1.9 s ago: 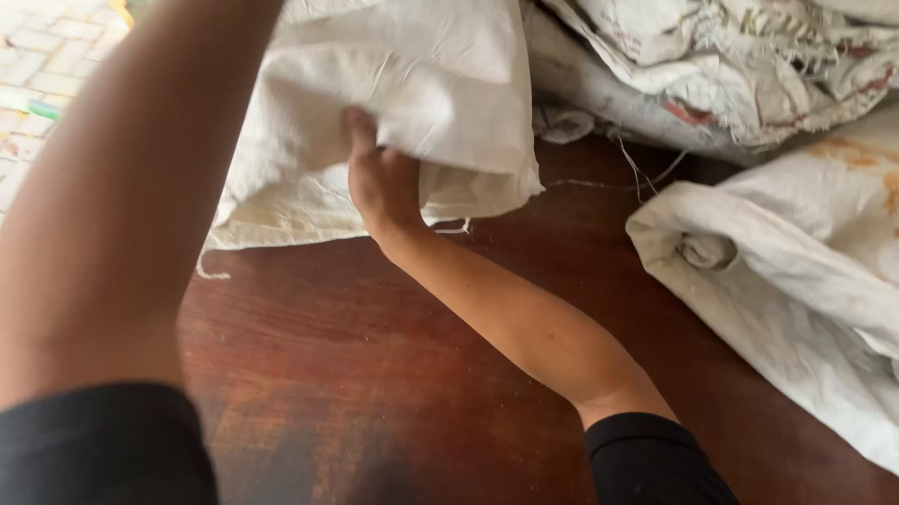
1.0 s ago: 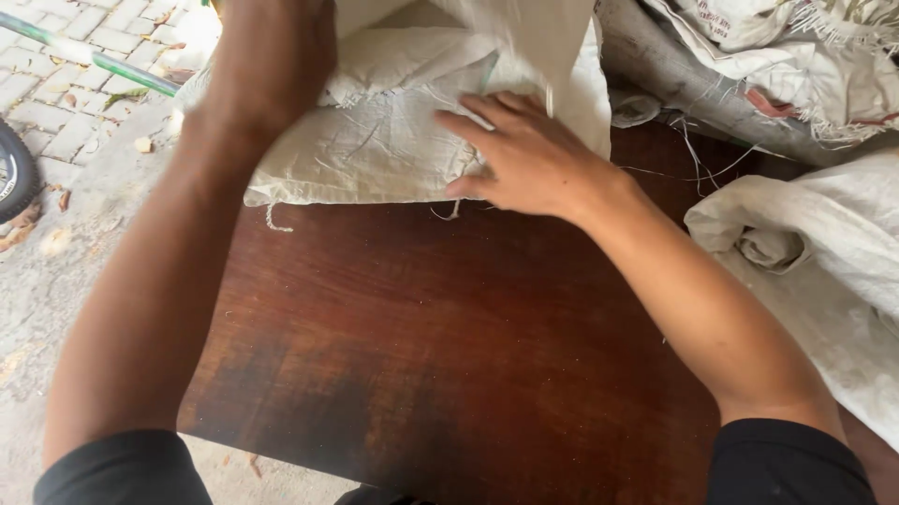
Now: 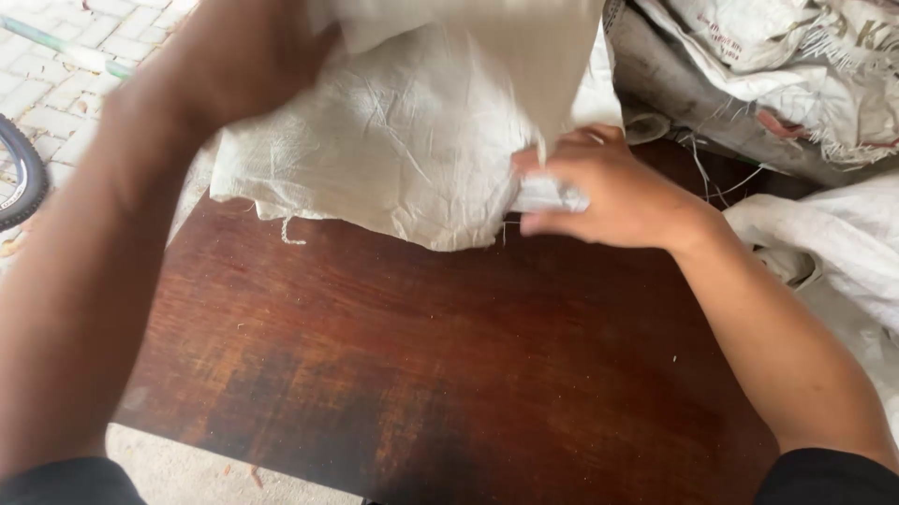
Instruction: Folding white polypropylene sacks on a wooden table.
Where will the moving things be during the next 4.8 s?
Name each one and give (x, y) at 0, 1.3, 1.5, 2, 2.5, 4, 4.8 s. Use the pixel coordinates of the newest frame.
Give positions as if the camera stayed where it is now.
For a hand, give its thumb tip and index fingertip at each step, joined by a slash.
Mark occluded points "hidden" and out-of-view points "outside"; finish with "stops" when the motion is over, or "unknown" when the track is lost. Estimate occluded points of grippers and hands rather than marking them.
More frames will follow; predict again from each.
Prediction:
plain white woven sack: (421, 98) (405, 76) (411, 76) (401, 80) stops
white sack with gear logo: hidden hidden hidden hidden hidden (660, 314) (619, 293)
left hand: (346, 40)/(347, 13) (264, 63)/(235, 47) (280, 84)/(215, 54) (517, 191)/(532, 124) (595, 338)/(615, 299) (609, 327)/(631, 284) (581, 393)/(565, 330)
right hand: (531, 240)/(513, 191) (537, 58)/(583, 29) (555, 68)/(602, 35) (656, 337)/(651, 282) outside (599, 455)/(606, 399) (675, 328)/(692, 286)

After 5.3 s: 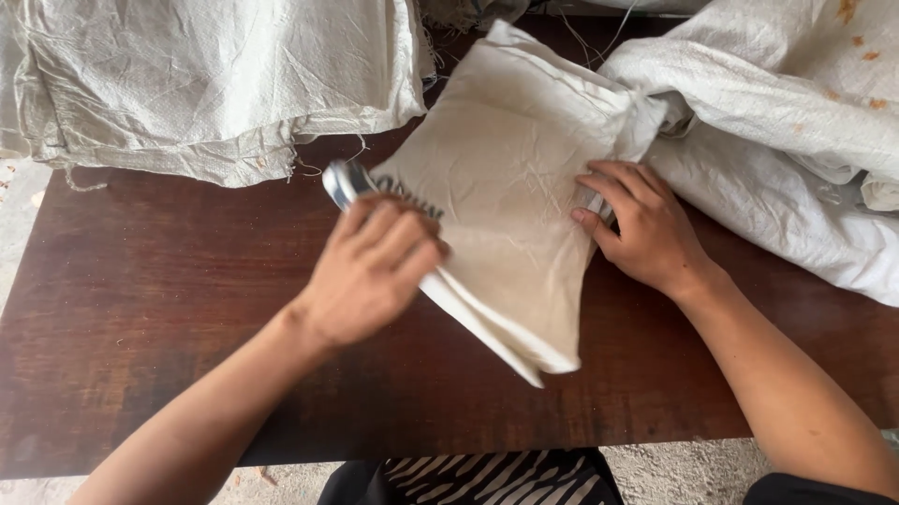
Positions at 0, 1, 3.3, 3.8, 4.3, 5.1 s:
white sack with gear logo: (506, 196) (482, 189) (332, 46) (199, 34) (182, 41) (468, 40)
left hand: (431, 248)/(442, 243) (364, 293)/(369, 254) outside/(20, 69) (44, 102)/(51, 105) (59, 114)/(27, 109) (463, 254)/(480, 226)
right hand: (577, 216)/(582, 178) (576, 225)/(585, 212) outside unknown

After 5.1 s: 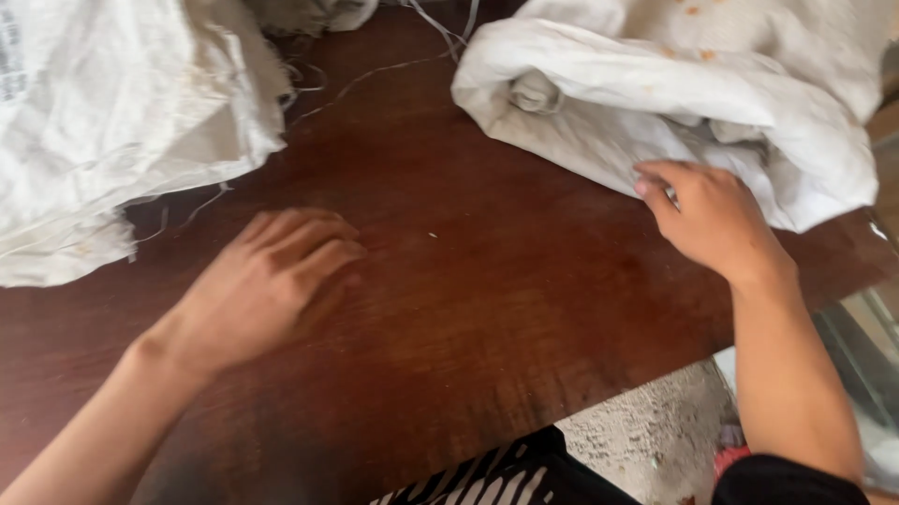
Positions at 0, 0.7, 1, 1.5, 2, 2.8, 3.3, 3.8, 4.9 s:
white sack with gear logo: hidden hidden hidden hidden (601, 171) (625, 105) (634, 98) (681, 131) (594, 187)
large stained sack with rolled rim: (688, 84) (688, 84) (688, 84) (688, 84) (689, 81) (722, 45) (721, 33) (707, 64) (623, 89)
left hand: (349, 282)/(359, 249) (402, 301)/(404, 260) (401, 300)/(404, 259) (399, 297)/(403, 258) (395, 295)/(399, 256) (395, 296)/(397, 259) (394, 295)/(396, 258) (395, 296)/(396, 262) (414, 310)/(412, 230)
right hand: (641, 187)/(639, 168) (753, 150)/(760, 131) (742, 137)/(748, 124) (703, 128)/(711, 130) (623, 211)/(643, 204) (664, 105)/(656, 89) (661, 101)/(675, 53) (648, 157)/(734, 86) (529, 331)/(502, 325)

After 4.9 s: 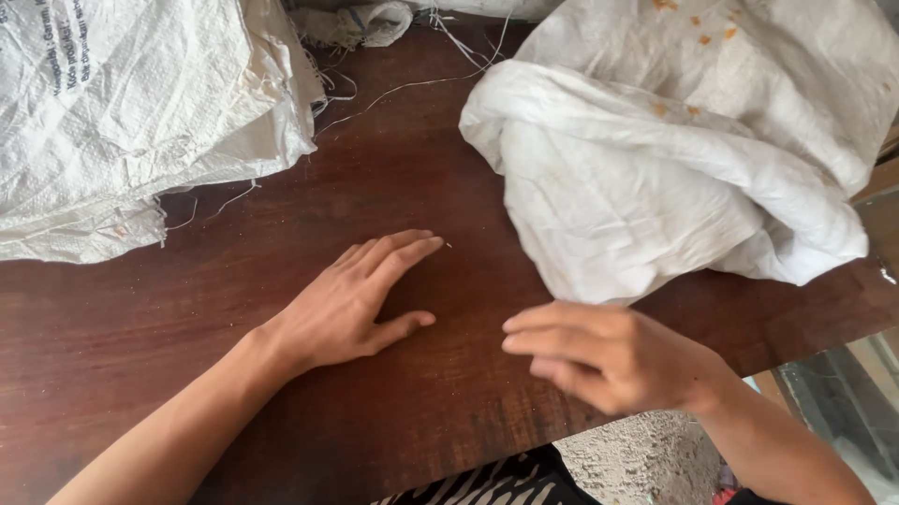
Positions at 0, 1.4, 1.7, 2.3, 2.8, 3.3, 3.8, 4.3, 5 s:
white sack with gear logo: (618, 210) (646, 327) (504, 199) (418, 206) (421, 217) (417, 219) (433, 222) (440, 272) (437, 323)
left hand: (430, 318)/(435, 239) (427, 312)/(431, 262) (350, 238)/(344, 210) (367, 217)/(321, 147) (384, 264)/(421, 203) (449, 378)/(456, 230) (424, 343)/(428, 266) (375, 294)/(356, 194) (340, 237)/(373, 190)
right hand: (544, 348)/(517, 340) (688, 246)/(664, 218) (595, 194)/(619, 150) (485, 293)/(480, 252) (515, 213)/(504, 191) (482, 270)/(457, 247) (493, 266)/(483, 241) (482, 278)/(480, 263) (470, 289)/(468, 266)

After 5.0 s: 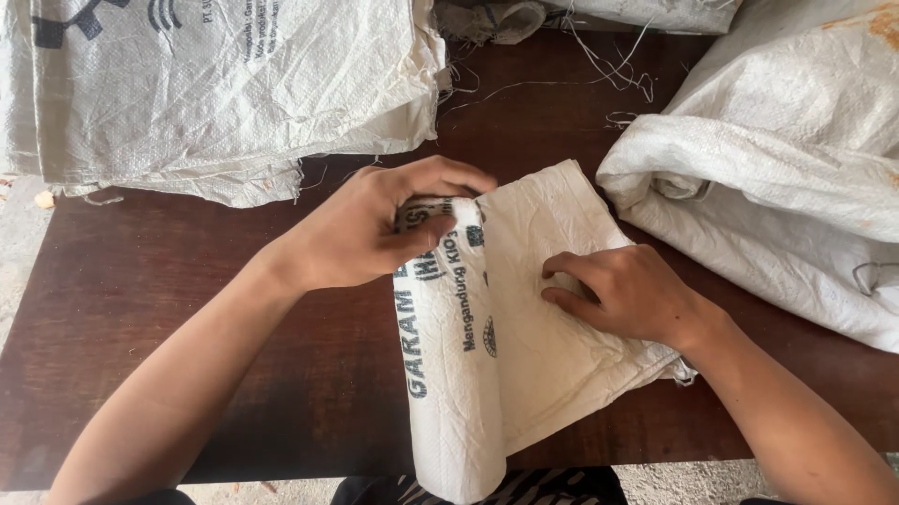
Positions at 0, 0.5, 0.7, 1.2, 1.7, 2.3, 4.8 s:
white sack with gear logo: (520, 323) (505, 323) (506, 324) (490, 318) (487, 295) (493, 296) (271, 132)
left hand: (442, 223)/(482, 184) (422, 219)/(452, 210) (438, 206)/(442, 187) (403, 192)/(438, 182) (406, 208)/(423, 208) (438, 170)/(424, 139) outside/(4, 22)
right hand: (547, 296)/(548, 273) (550, 291)/(548, 265) (549, 291)/(548, 264) (545, 295)/(540, 267) (473, 393)/(440, 362) (459, 342)/(448, 344) outside

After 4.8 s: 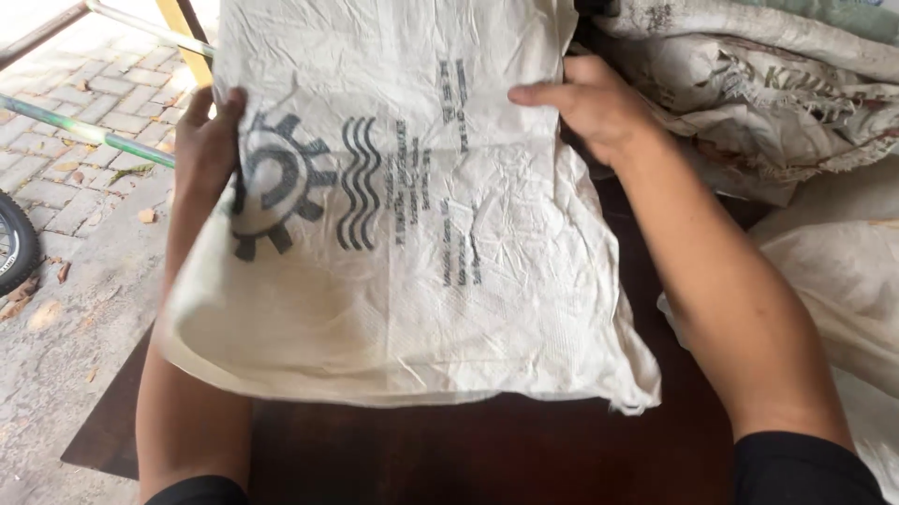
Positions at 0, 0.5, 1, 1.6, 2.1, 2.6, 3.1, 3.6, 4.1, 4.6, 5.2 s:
white sack with gear logo: (407, 196) (409, 143) (411, 97) (407, 97) (415, 112) (596, 182) stops
rolled white sack: (755, 318) (755, 318) (755, 318) (755, 318) (755, 318) (755, 318) (755, 318) (763, 340) (789, 401) (772, 350) (802, 340)
left hand: (238, 88)/(243, 86) (144, 87)/(173, 68) (296, 137)/(248, 109) (244, 165)/(232, 169) (351, 176)/(326, 130) (408, 221)/(409, 148) (556, 457)/(576, 394) (598, 451)/(620, 394) (598, 450)/(624, 396) outside (499, 364)/(504, 296)

